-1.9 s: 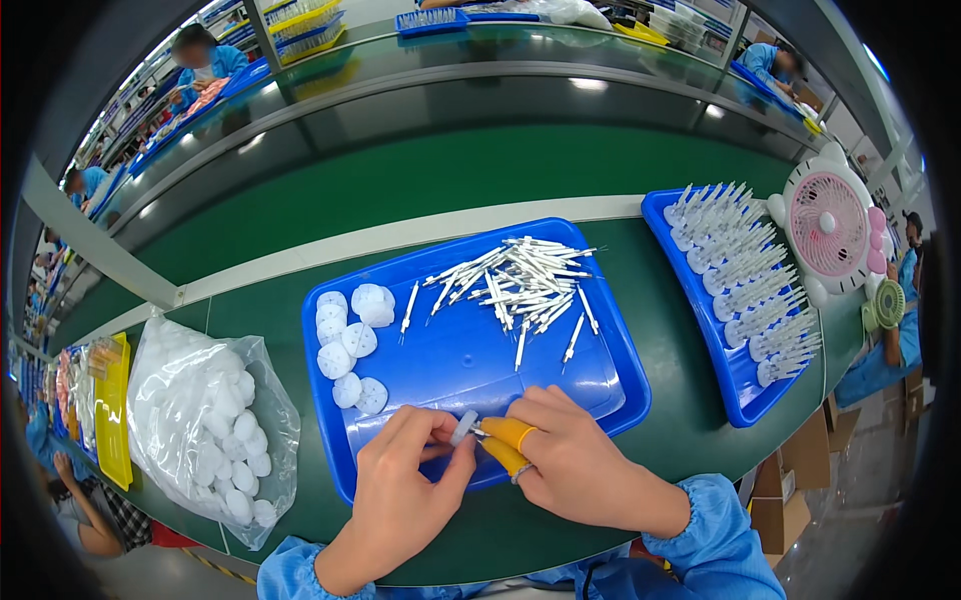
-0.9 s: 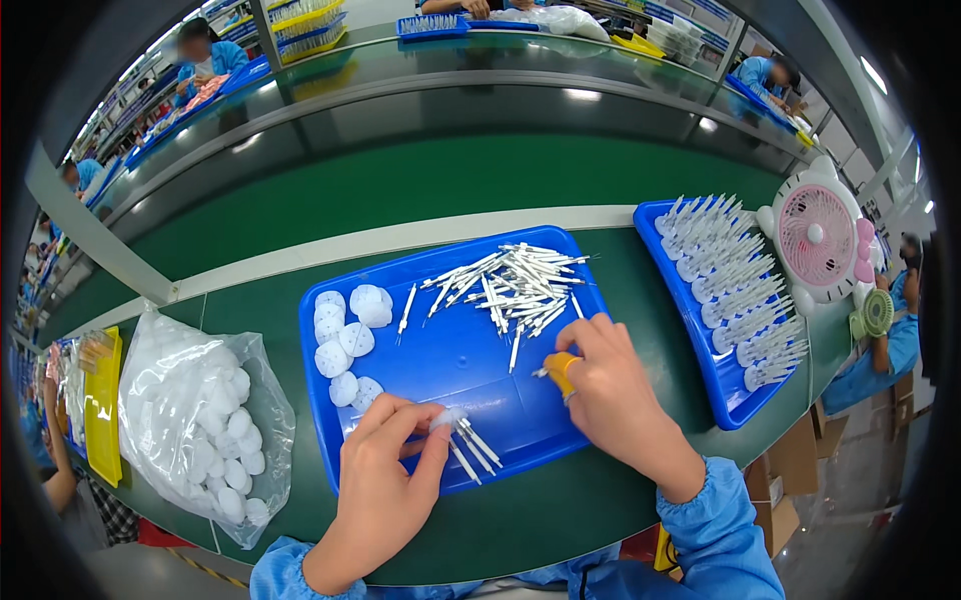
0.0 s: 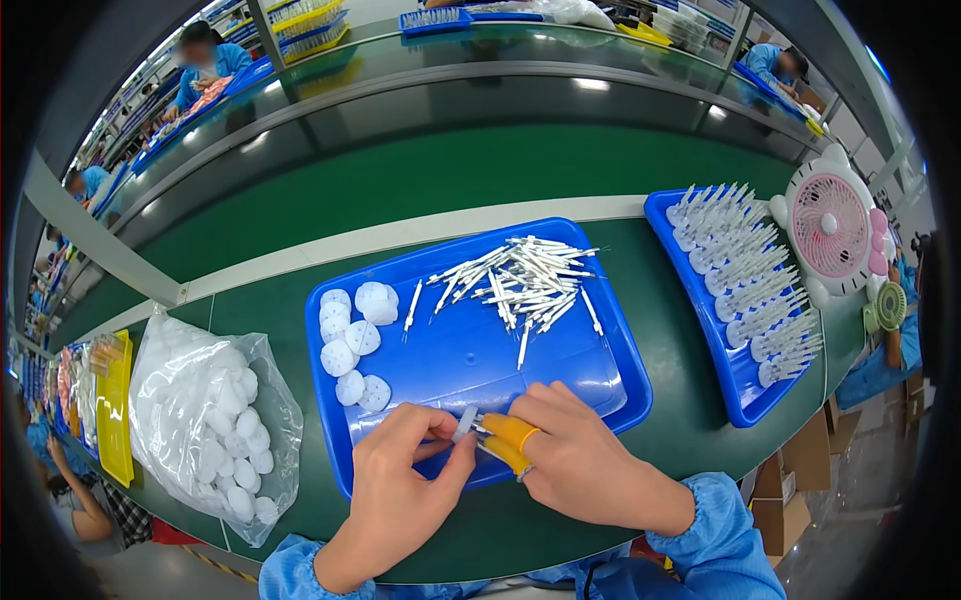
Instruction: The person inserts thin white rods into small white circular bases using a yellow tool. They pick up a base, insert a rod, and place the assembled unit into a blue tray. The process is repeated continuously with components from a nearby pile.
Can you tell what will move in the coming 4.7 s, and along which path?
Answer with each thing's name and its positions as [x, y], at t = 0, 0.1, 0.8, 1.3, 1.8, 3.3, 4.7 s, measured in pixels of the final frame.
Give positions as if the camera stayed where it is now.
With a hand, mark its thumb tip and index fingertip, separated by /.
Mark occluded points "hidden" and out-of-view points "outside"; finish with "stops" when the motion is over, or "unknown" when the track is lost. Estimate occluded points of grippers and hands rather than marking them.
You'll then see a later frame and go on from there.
white round perforated base: [466, 421] [464, 424] [466, 418] [465, 425] [465, 426] [486, 440] [484, 440]
left hand: [466, 438]/[453, 428] [467, 441]/[454, 428] [471, 442]/[457, 401] [467, 455]/[455, 396] [478, 456]/[458, 393] [493, 466]/[476, 400] [493, 475]/[467, 393]
right hand: [528, 467]/[502, 436] [522, 470]/[498, 440] [521, 464]/[491, 426] [537, 475]/[502, 437] [542, 481]/[506, 444] [541, 469]/[508, 439] [534, 453]/[521, 421]

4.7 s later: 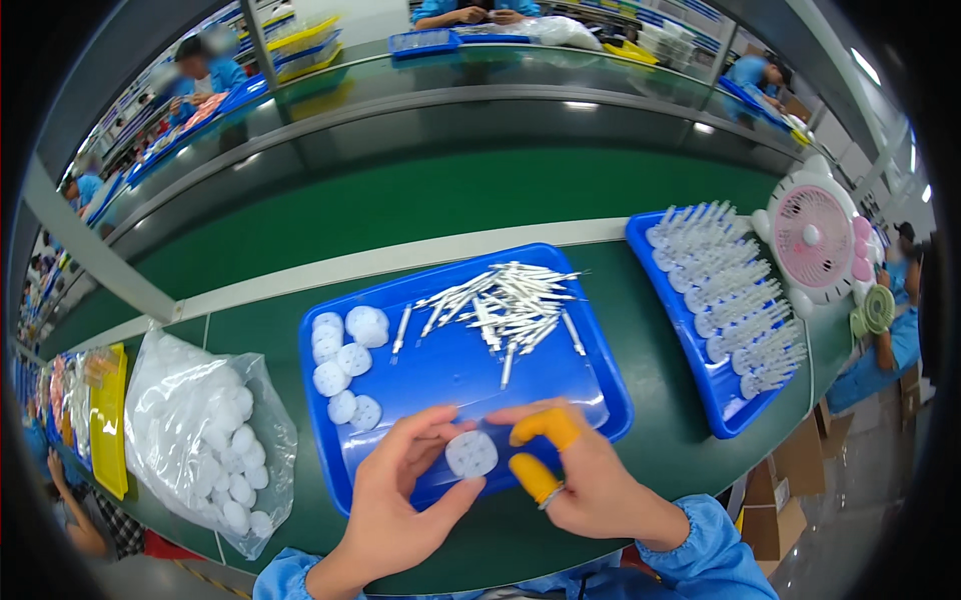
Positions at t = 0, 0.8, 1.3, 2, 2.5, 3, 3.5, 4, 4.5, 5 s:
white round perforated base: [471, 454] [723, 379] [729, 370] stops
white round perforated base: [342, 406] [342, 406] [342, 406] [345, 410] [448, 444] [451, 443] [456, 454] [443, 442] stops
thin white rod: hidden hidden hidden [525, 414] [464, 460] [467, 449] [464, 459] [474, 465] [484, 482] [483, 464]
thin white rod: [508, 367] [508, 367] [508, 367] [508, 367] [508, 367] [508, 367] [508, 367] [510, 360] [474, 464] [476, 451]
left hand: [481, 488]/[454, 411] [466, 482]/[464, 446] [360, 416]/[340, 387] [348, 426]/[344, 395] [445, 461]/[440, 439] [448, 458]/[436, 448] [454, 469]/[448, 454] [441, 454]/[435, 440] [455, 459]/[451, 444] [448, 455]/[436, 445]
right hand: [520, 467]/[507, 436] [736, 379]/[738, 360] [584, 416]/[572, 394] [559, 425]/[537, 406] [510, 489]/[468, 458] [505, 480]/[475, 444] [492, 484]/[474, 463] [524, 385]/[525, 369] [526, 493]/[482, 454] [525, 479]/[486, 445]

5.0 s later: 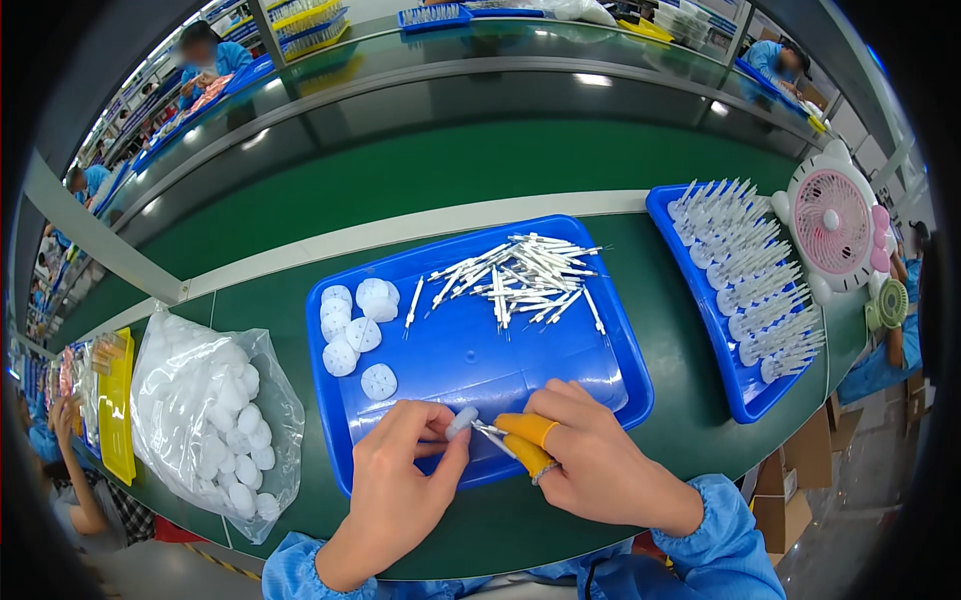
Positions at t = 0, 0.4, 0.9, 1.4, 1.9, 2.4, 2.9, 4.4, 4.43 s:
thin white rod: [497, 444] [494, 444] [490, 445] [486, 446] [492, 465] [500, 453] hidden hidden hidden
thin white rod: [491, 430] [490, 428] [479, 437] [485, 440] [499, 460] [506, 449] hidden hidden hidden
thin white rod: [593, 310] [593, 310] [593, 310] [590, 301] [512, 420] [493, 426] [480, 436] hidden hidden
right hand: [540, 461]/[501, 424] [536, 456]/[500, 420] [515, 466]/[492, 439] [604, 347]/[597, 336] [549, 439]/[518, 410] [540, 454]/[510, 423] [518, 465]/[494, 439] [533, 458]/[489, 426] [535, 459]/[491, 427]

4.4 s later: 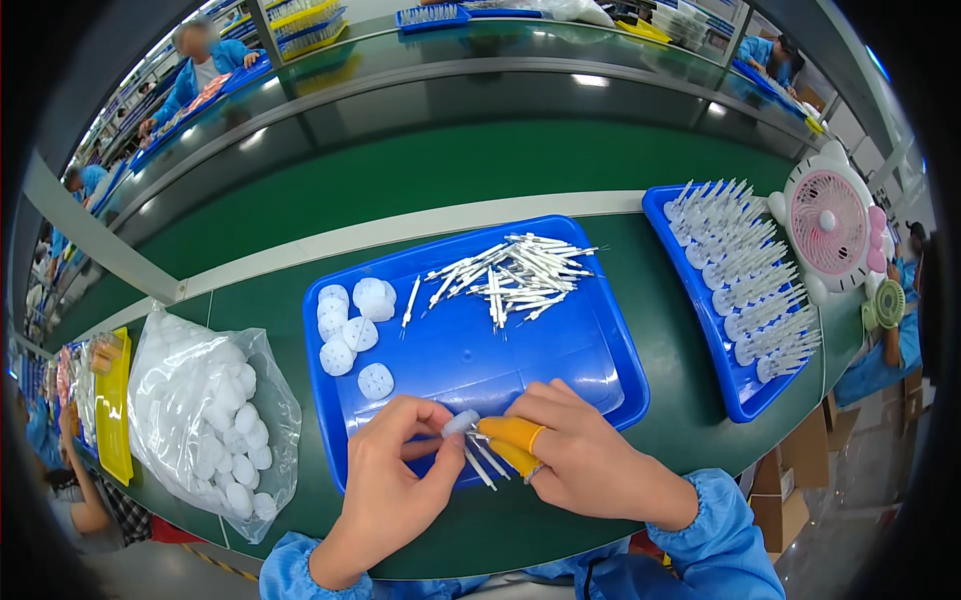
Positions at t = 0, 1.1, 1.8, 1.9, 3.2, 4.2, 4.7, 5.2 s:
white round perforated base: [461, 423] [458, 416] [460, 422] [460, 422] [469, 430] [476, 433] [476, 430] [484, 437]
left hand: [453, 436]/[447, 426] [460, 438]/[446, 410] [471, 450]/[447, 392] [472, 450]/[446, 392] [481, 458]/[452, 392] [486, 461]/[461, 391] [485, 462]/[459, 392] [492, 467]/[469, 398]
right hand: [531, 458]/[487, 426] [507, 454]/[479, 428] [528, 471]/[493, 432] [527, 471]/[493, 432] [536, 465]/[497, 430] [535, 475]/[497, 442] [529, 486]/[492, 457] [534, 473]/[501, 448]

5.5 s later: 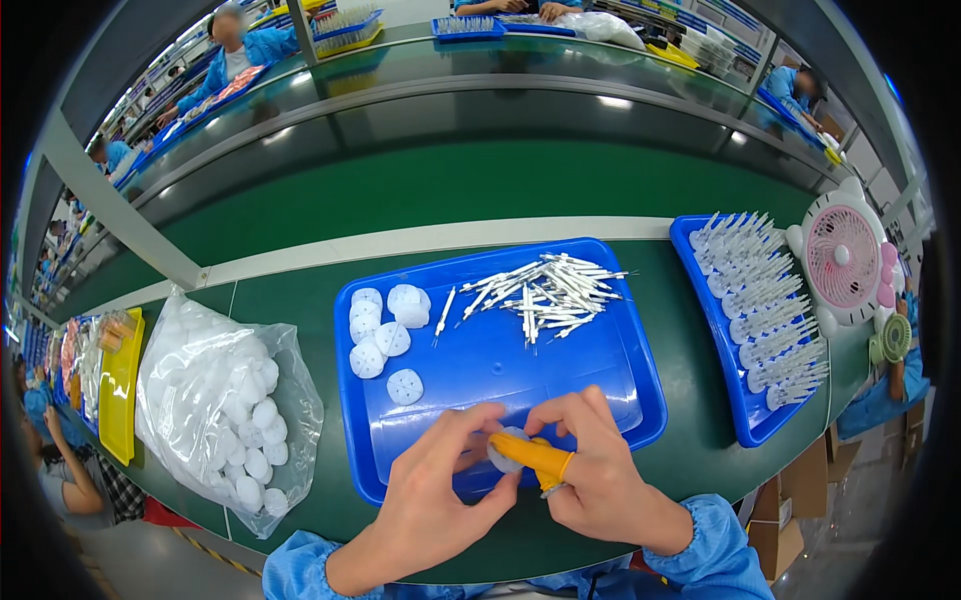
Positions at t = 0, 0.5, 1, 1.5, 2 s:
white round perforated base: [757, 381] [757, 381] [757, 381] [757, 381] [765, 351]
white round perforated base: [508, 449] [534, 465] [753, 408] [755, 404] [761, 372]
blue tray of assembled units: [748, 319] [748, 319] [748, 319] [762, 327] [777, 309]
left hand: [516, 476]/[503, 411] [517, 491]/[496, 417] [483, 456]/[480, 419] [622, 479]/[620, 458] [755, 352]/[742, 367]
right hand: [554, 481]/[528, 459] [581, 488]/[580, 450] [765, 404]/[773, 394] [725, 444]/[736, 431] [751, 423]/[771, 396]

